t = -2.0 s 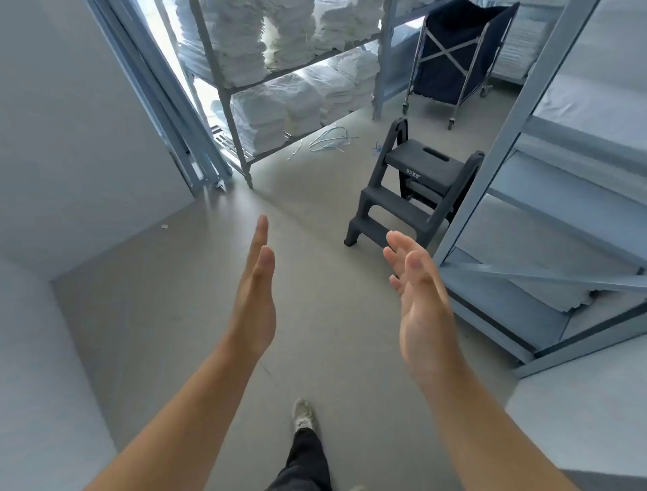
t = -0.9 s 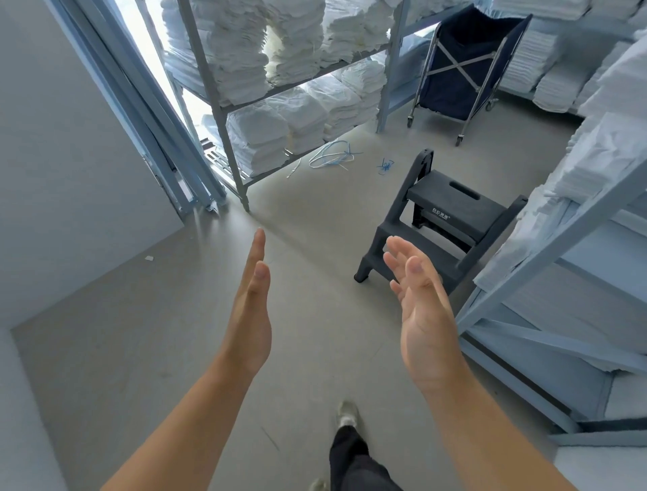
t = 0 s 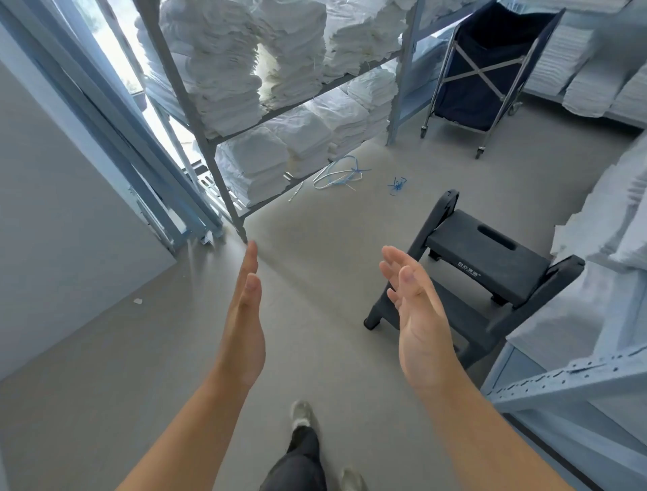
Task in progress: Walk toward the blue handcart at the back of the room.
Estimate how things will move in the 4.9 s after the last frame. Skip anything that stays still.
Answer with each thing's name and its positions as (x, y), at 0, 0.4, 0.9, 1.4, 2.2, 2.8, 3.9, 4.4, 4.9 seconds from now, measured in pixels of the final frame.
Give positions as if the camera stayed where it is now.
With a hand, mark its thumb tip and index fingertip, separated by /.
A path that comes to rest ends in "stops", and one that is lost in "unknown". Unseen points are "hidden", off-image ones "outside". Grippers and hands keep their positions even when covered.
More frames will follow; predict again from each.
left hand: (256, 276)/(258, 238) (241, 167)/(249, 158) (260, 120)/(270, 119) (308, 83)/(314, 82) (376, 42)/(381, 48) (402, 12)/(409, 25) (471, 9)/(476, 13) (496, 5)/(502, 11) outside/(521, 5)
right hand: (405, 270)/(380, 245) (344, 157)/(340, 160) (338, 110)/(345, 124) (373, 70)/(375, 87) (419, 42)/(420, 63) (440, 13)/(448, 35) (513, 8)/(513, 29) (538, 4)/(538, 26) outside/(557, 8)

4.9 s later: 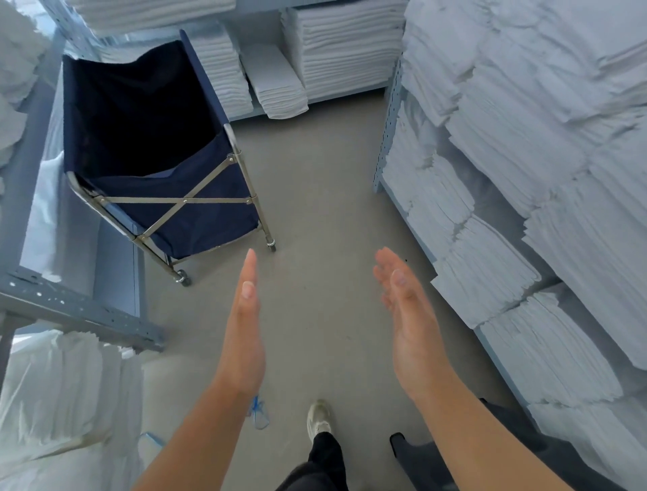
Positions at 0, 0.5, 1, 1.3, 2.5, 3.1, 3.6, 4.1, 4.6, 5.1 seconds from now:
left hand: (249, 283)/(255, 249) (235, 173)/(233, 169) (267, 112)/(260, 119) (293, 81)/(284, 89) (275, 13)/(277, 9) outside outside outside outside outside
right hand: (396, 278)/(375, 247) (393, 170)/(380, 163) (402, 92)/(387, 103) (412, 60)/(394, 74) outside outside outside outside outside outside

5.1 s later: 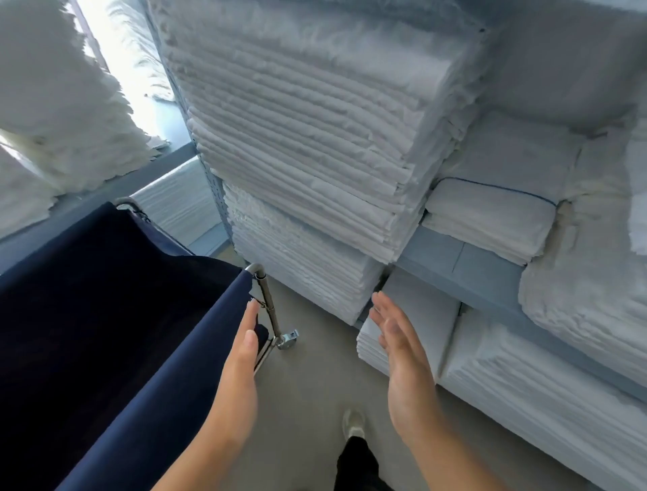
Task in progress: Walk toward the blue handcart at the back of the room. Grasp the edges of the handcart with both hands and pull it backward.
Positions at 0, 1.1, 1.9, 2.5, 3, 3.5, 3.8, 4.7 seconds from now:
blue fabric handcart: (111, 354) (111, 354) (86, 413) (38, 469) outside outside outside outside
left hand: (250, 320)/(249, 299) (253, 246)/(227, 248) (255, 251)/(219, 247) (242, 279)/(193, 282) (212, 320)/(167, 337) (177, 360)/(142, 400) (140, 390)/(144, 442) (120, 459)/outside
right hand: (393, 323)/(373, 291) (276, 181)/(258, 190) (209, 179)/(199, 178) (185, 213)/(177, 208) (129, 265)/(114, 261) (76, 292)/(53, 297) (51, 297)/(33, 303) (14, 338)/outside

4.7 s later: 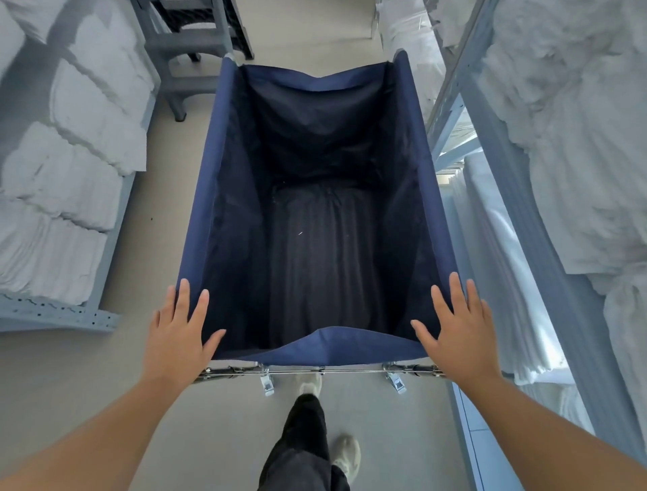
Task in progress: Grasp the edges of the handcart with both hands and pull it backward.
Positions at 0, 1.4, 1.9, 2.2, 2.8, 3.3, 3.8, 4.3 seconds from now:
blue fabric handcart: (321, 223) (303, 114) (309, 82) (314, 61) (319, 37) (318, 24) (317, 8) outside
left hand: (219, 329)/(201, 298) (228, 200)/(207, 174) (239, 166)/(221, 142) (246, 135)/(230, 123) (254, 103)/(237, 96) (256, 86)/(241, 80) (257, 67)/(243, 65) (255, 42)/(245, 51)
right hand: (419, 320)/(437, 295) (384, 197)/(401, 177) (382, 151)/(400, 140) (383, 131)/(400, 121) (383, 107)/(397, 94) (382, 92)/(395, 77) (379, 76)/(393, 62) (374, 57)/(388, 45)

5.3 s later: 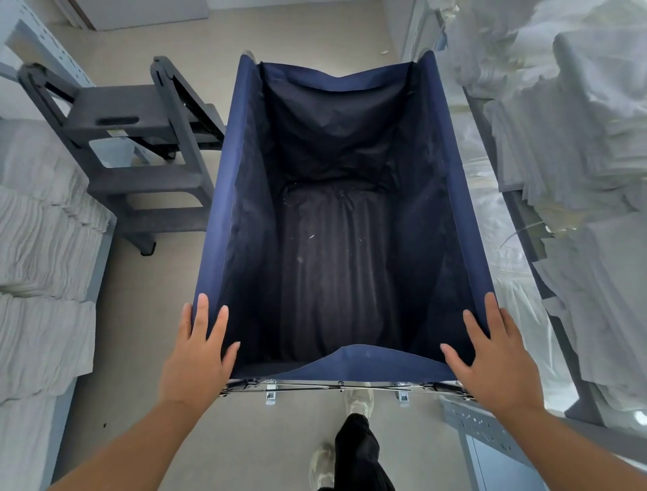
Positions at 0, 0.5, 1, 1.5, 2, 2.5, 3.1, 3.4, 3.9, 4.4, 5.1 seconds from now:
blue fabric handcart: (339, 227) (338, 190) (340, 160) (343, 135) (342, 120) (338, 97) (330, 65) (328, 54) (327, 36) (327, 20) outside
left hand: (233, 354)/(222, 316) (249, 299)/(230, 272) (253, 255)/(234, 235) (255, 226)/(236, 207) (253, 212)/(237, 187) (253, 188)/(239, 163) (254, 146)/(243, 130) (255, 141)/(244, 116) (257, 115)/(246, 93) (259, 93)/(249, 76) (265, 53)/(252, 52)
right hand: (446, 349)/(466, 316) (437, 295)/(460, 272) (432, 256)/(452, 235) (427, 225)/(446, 207) (423, 208)/(441, 188) (416, 176)/(434, 163) (408, 138)/(426, 132) (403, 122)/(422, 117) (397, 100)/(417, 96) (396, 83)/(413, 79) (390, 49)/(406, 55)

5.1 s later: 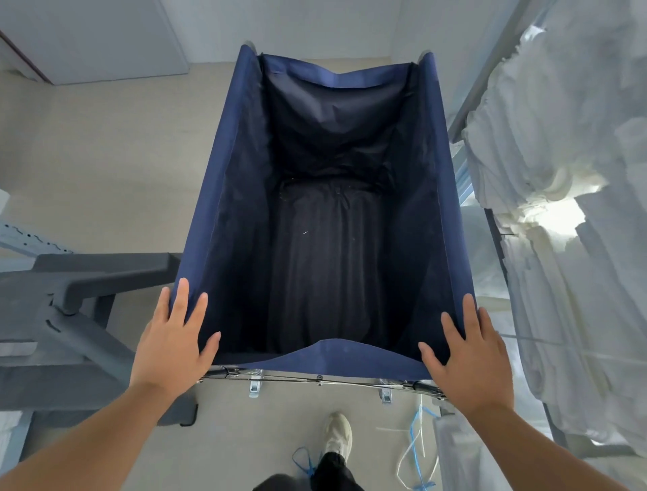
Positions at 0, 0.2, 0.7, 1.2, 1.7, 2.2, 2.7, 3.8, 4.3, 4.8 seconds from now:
blue fabric handcart: (330, 223) (330, 210) (329, 173) (327, 134) (325, 102) (325, 74) (328, 48) (334, 10) outside outside
left hand: (217, 332)/(200, 303) (220, 314)/(203, 287) (225, 269)/(210, 248) (231, 221)/(220, 204) (234, 186)/(228, 166) (237, 155)/(234, 133) (241, 126)/(240, 107) (261, 47)/(248, 65) (267, 22)/(254, 40) (273, 0)/(261, 20)
right hand: (426, 342)/(448, 322) (424, 322)/(446, 306) (416, 277)/(438, 267) (409, 230)/(431, 221) (405, 190)/(426, 180) (399, 151)/(420, 141) (396, 117)/(415, 115) (393, 78)/(409, 74) (389, 61)/(406, 53) (389, 42)/(405, 35)

